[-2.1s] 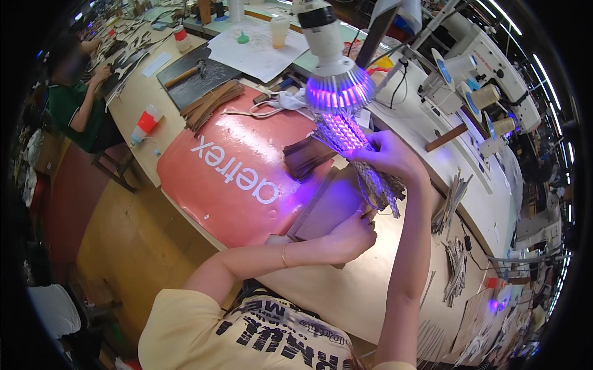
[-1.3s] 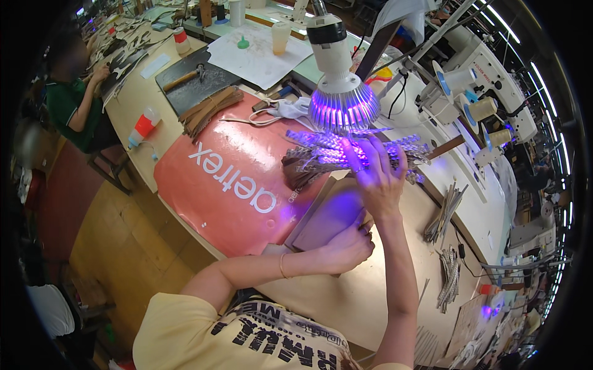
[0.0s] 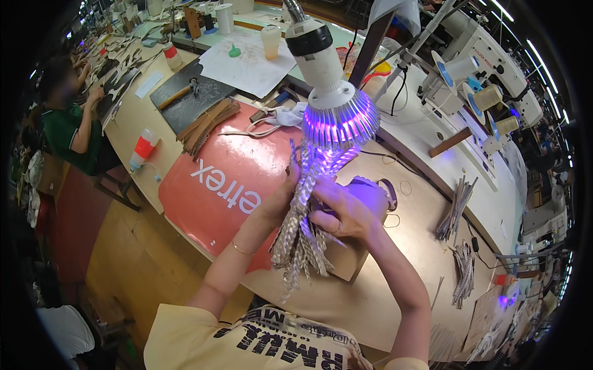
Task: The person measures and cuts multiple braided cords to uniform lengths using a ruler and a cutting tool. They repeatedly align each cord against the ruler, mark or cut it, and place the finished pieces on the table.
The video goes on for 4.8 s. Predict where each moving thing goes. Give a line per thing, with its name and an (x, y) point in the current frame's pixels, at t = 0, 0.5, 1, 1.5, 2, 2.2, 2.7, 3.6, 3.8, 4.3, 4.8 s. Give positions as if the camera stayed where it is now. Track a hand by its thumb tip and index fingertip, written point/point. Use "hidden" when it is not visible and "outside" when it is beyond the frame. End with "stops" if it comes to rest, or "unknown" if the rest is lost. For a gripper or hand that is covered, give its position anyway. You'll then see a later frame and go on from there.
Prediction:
large bundle of metallic braided cords: (310, 208) (322, 206) (326, 204) (330, 201) (335, 214) (332, 213) (323, 208) (323, 243) (329, 249) (327, 260) (365, 275)
yellow rubber band: hidden hidden hidden (331, 202) hidden hidden hidden (353, 251) hidden hidden hidden
left hand: (294, 162)/(333, 176) (327, 179)/(348, 182) (344, 180)/(342, 171) (344, 178)/(343, 167) (350, 230)/(358, 185) (345, 228)/(352, 191) (326, 215)/(341, 183) (324, 267)/(344, 233) (329, 263)/(351, 241) (332, 276)/(339, 252) (368, 288)/(379, 264)
right hand: (308, 216)/(300, 188) (335, 230)/(323, 222) (373, 225)/(369, 203) (364, 208)/(386, 174) (361, 232)/(356, 212) (368, 213)/(368, 200) (342, 227)/(340, 208) (366, 261)/(378, 266) (378, 230)/(378, 235) (388, 199)/(395, 199) (422, 252)/(419, 258)

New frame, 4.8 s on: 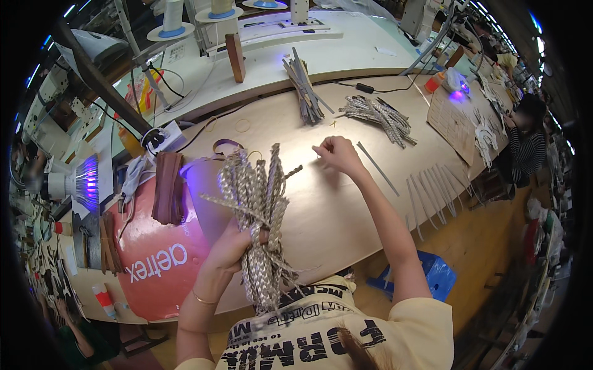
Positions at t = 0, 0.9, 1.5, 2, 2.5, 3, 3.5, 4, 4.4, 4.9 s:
large bundle of metallic braided cords: (258, 227) (265, 215) (275, 210) (267, 200) (261, 223) (258, 221) (294, 212) (329, 219) (249, 179) (271, 189)
yellow rubber band: hidden hidden hidden hidden (311, 205) (329, 171) (309, 174) (296, 176) (305, 177) (313, 170)
left hand: (265, 236)/(266, 205) (273, 217)/(268, 201) (278, 209)/(278, 196) (284, 197)/(280, 186) (277, 244)/(278, 234) (278, 231)/(288, 189) (310, 226)/(303, 199) (324, 234)/(325, 203) (267, 181)/(249, 156) (284, 210)/(273, 179)
right hand: (314, 148)/(320, 154) (296, 245)/(299, 239) (304, 202)/(305, 202) (296, 187)/(293, 177) (330, 161)/(345, 188) (312, 206)/(315, 129) (302, 231)/(305, 131) (286, 172)/(281, 159) (416, 146)/(398, 178) (354, 124)/(335, 105)

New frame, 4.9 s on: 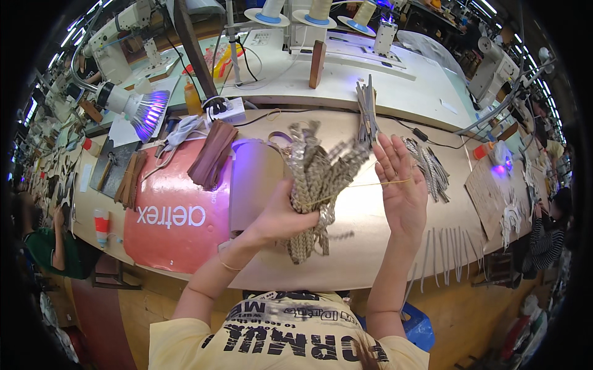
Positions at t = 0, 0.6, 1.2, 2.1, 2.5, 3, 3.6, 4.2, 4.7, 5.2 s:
large bundle of metallic braided cords: (313, 190) (307, 193) (301, 210) (321, 172) (322, 180) (322, 180) (441, 183) (458, 168) stops
smaller bunch of silver braided cords: (429, 168) (429, 168) (429, 168) (429, 168) (429, 168) (429, 168) (429, 168) (429, 168) (425, 162) (315, 103)
yellow rubber band: (357, 187) (361, 179) (345, 177) (324, 175) (322, 185) (322, 187) hidden hidden hidden hidden
left hand: (318, 212)/(318, 182) (314, 209)/(311, 181) (308, 235)/(309, 200) (344, 196)/(326, 157) (335, 203)/(332, 173) (342, 192)/(334, 173) (372, 244)/(390, 228) (292, 218)/(295, 201) (274, 215)/(278, 196) (299, 277)/(303, 269)
right hand: (406, 159)/(394, 138) (425, 147)/(382, 131) (369, 223)/(332, 147) (340, 198)/(345, 173) (349, 207)/(347, 209) (349, 192)/(344, 193) (456, 166)/(441, 156) (415, 173)/(427, 141) (419, 167)/(421, 150) (337, 110)/(330, 87)

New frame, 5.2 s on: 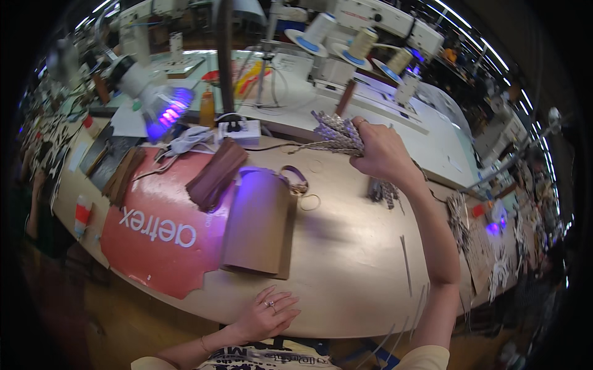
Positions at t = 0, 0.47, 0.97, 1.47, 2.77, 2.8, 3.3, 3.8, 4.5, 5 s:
smaller bunch of silver braided cords: (357, 148) (217, 136) (240, 134) (233, 148) (340, 201) (344, 202) (350, 199) stops
flat gray strip: (407, 265) (407, 265) (407, 265) (407, 265) (407, 265) (407, 265) (407, 265) (407, 263) (335, 294) (333, 294)
left hand: (289, 320)/(296, 312) (268, 301)/(269, 294) (267, 300)/(268, 293) (266, 299)/(267, 292) (279, 310)/(287, 306) (284, 313)/(293, 309) (308, 310)/(315, 301) (289, 287)/(293, 275) (317, 280)/(322, 279) (321, 273)/(324, 276)
right hand: (361, 157)/(358, 131) (244, 143)/(245, 125) (236, 124)/(243, 120) (221, 146)/(228, 124) (324, 188)/(345, 172) (325, 185)/(347, 171) (401, 244)/(408, 245) (406, 241)/(402, 244) (328, 273)/(326, 262) (328, 274)/(334, 255)

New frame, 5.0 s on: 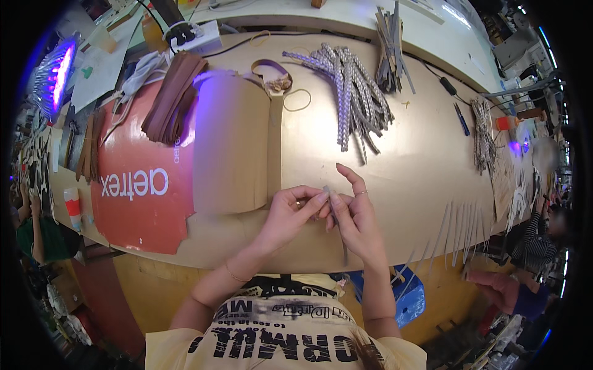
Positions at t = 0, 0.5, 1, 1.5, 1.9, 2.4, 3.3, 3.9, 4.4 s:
flat gray strip: (339, 225) (339, 210) (325, 226) (324, 232) (324, 232) (324, 232) (325, 225) (334, 193) (338, 197)
single silver braided cord: hidden hidden (371, 166) (334, 189) (312, 175) (297, 160) (420, 296) (354, 209) (321, 212)
left hand: (322, 195)/(328, 197) (323, 184)/(324, 184) (320, 188)/(322, 177) (320, 179)/(330, 178) (268, 120)/(280, 128) (233, 126)/(247, 143) (335, 252)/(340, 227) (349, 247)/(344, 209) (320, 213)/(322, 207)
right hand: (331, 196)/(337, 169) (341, 73)/(354, 76) (367, 125)/(367, 122) (339, 201)/(356, 158) (343, 241)/(356, 195) (355, 210)/(367, 176) (487, 239)/(479, 230) (356, 213)/(354, 205) (328, 217)/(323, 210)

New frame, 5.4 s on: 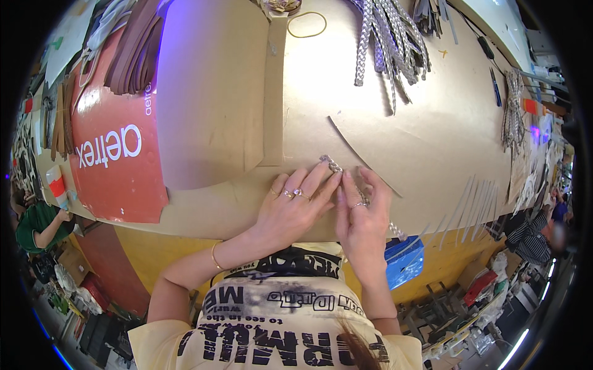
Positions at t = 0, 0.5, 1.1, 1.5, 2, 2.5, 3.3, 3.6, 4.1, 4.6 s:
flat gray strip: (361, 159) (341, 131) (339, 202) (392, 170) (357, 169) (356, 168) (359, 172) (366, 176) stops
single silver braided cord: (363, 198) (373, 184) (368, 172) (367, 172) (370, 180) stops
left hand: (324, 203)/(333, 175) (334, 199)/(337, 171) (328, 199)/(336, 187) (336, 188)/(338, 159) (329, 193)/(334, 164) (328, 193)/(331, 163) (327, 188)/(328, 152) (325, 187)/(326, 151) (323, 188)/(325, 153) (328, 198)/(337, 164)
right hand: (342, 194)/(346, 171) (342, 135)/(351, 122) (337, 208)/(347, 204) (390, 173)/(391, 175) (346, 164)/(346, 170) (345, 159)/(346, 167) (344, 160)/(343, 166) (353, 166)/(356, 175) (353, 166)/(356, 175) (350, 162)/(352, 170)

